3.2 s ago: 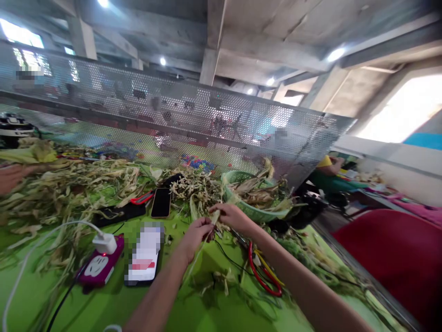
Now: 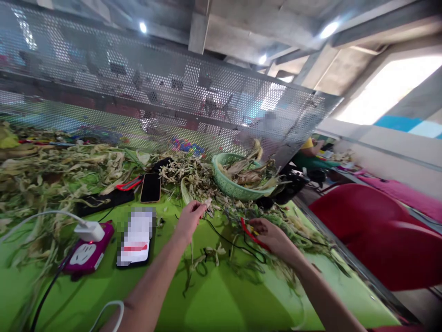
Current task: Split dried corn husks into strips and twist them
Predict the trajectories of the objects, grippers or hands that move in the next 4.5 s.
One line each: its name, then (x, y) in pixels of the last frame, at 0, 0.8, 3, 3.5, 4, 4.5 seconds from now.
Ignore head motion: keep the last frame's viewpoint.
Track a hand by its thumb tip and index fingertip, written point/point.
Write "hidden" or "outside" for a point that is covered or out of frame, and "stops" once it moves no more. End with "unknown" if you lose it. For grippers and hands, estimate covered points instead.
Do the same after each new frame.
pale corn husk strip: (207, 204) (208, 206) (203, 207) (212, 208) (214, 213) (212, 199)
scissors with red and yellow handles: (251, 232) (232, 236) (255, 228) stops
left hand: (207, 205)/(203, 213) (210, 206)/(209, 211) (212, 208)/(208, 202) (216, 210)/(212, 212) (216, 216)/(213, 216) (200, 200)/(198, 195)
right hand: (255, 238)/(249, 223) (227, 235)/(223, 218) (202, 202)/(202, 198) (215, 206)/(217, 211) (217, 208)/(218, 210) (226, 204)/(228, 207)

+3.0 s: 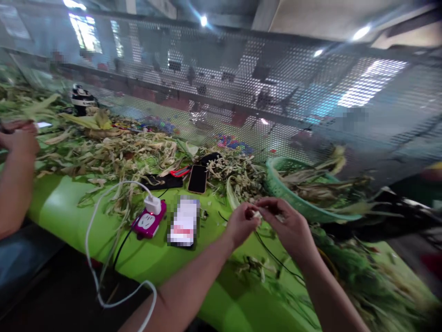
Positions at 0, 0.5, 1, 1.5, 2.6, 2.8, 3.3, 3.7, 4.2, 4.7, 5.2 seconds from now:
pale corn husk strip: (256, 214) (267, 219) (269, 225) (270, 208) (259, 200) (255, 201) (258, 200) (255, 200) stops
left hand: (265, 218)/(260, 210) (273, 223)/(264, 222) (271, 229)/(266, 227) (255, 206)/(254, 200) (266, 214)/(256, 220) (263, 213)/(256, 220) (270, 217)/(259, 219) (266, 214)/(253, 218) (260, 212)/(255, 219) (270, 216)/(262, 214) (265, 211)/(256, 215)
right hand: (260, 209)/(258, 205) (272, 217)/(272, 224) (274, 221)/(274, 223) (287, 219)/(288, 223) (262, 221)/(265, 230) (265, 220)/(263, 229) (267, 220)/(265, 225) (266, 220)/(264, 224) stops

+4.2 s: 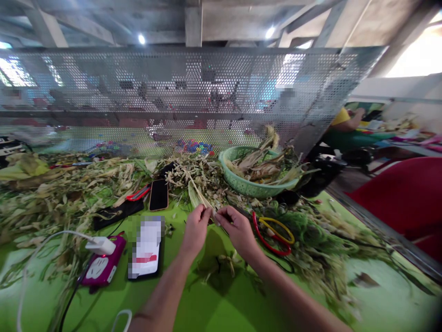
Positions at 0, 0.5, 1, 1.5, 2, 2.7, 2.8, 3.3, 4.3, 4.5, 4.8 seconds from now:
pale corn husk strip: (204, 200) (201, 202) (202, 201) (207, 198) (222, 198) (228, 197) (229, 198) (231, 204) (235, 210) (229, 202) (230, 203)
left hand: (212, 209)/(211, 217) (218, 211)/(215, 210) (213, 208)/(210, 213) (218, 212)/(212, 215) (226, 221)/(218, 225) (231, 226)/(221, 221) (229, 223)/(219, 222) (221, 214)/(219, 221) (229, 221)/(226, 228) (223, 215)/(220, 222) (218, 211)/(219, 218)
right hand: (217, 215)/(217, 219) (217, 216)/(216, 218) (216, 214)/(216, 217) (217, 215)/(223, 212) (221, 213)/(222, 212) (223, 209)/(228, 216) (223, 210)/(228, 217) (226, 208)/(225, 209) (247, 195)/(243, 201) (222, 209)/(227, 214) (220, 210)/(221, 215)

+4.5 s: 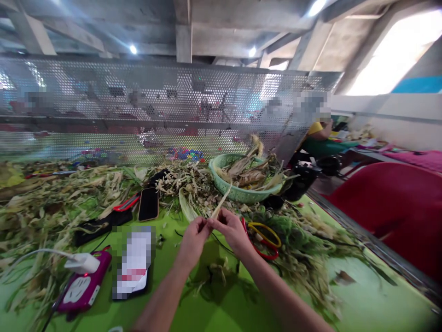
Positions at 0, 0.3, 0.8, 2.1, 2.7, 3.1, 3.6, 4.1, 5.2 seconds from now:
pale corn husk strip: (219, 208) (219, 209) (214, 207) (208, 206) (207, 207) (203, 207) (204, 205) (202, 205) (199, 206)
left hand: (213, 221)/(211, 229) (209, 218)/(209, 225) (206, 218)/(207, 227) (204, 217)/(205, 226) (204, 217)/(204, 224) (203, 216)/(204, 222) (202, 215)/(203, 221) (203, 217)/(202, 217) (205, 219)/(202, 213)
right hand: (212, 216)/(217, 221) (210, 217)/(212, 221) (212, 217)/(211, 221) (211, 220)/(211, 221) (211, 221)/(209, 223) (211, 221)/(210, 224) (212, 219)/(211, 224) (217, 214)/(217, 221) (207, 225)/(206, 225)

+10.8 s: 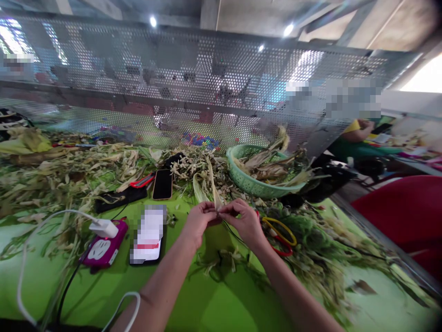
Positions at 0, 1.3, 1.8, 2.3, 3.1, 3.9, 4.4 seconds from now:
left hand: (222, 213)/(217, 207) (222, 208)/(220, 215) (224, 212)/(221, 216) (224, 211)/(222, 215) (223, 211)/(218, 215) (223, 208)/(217, 213) (227, 214)/(223, 216)

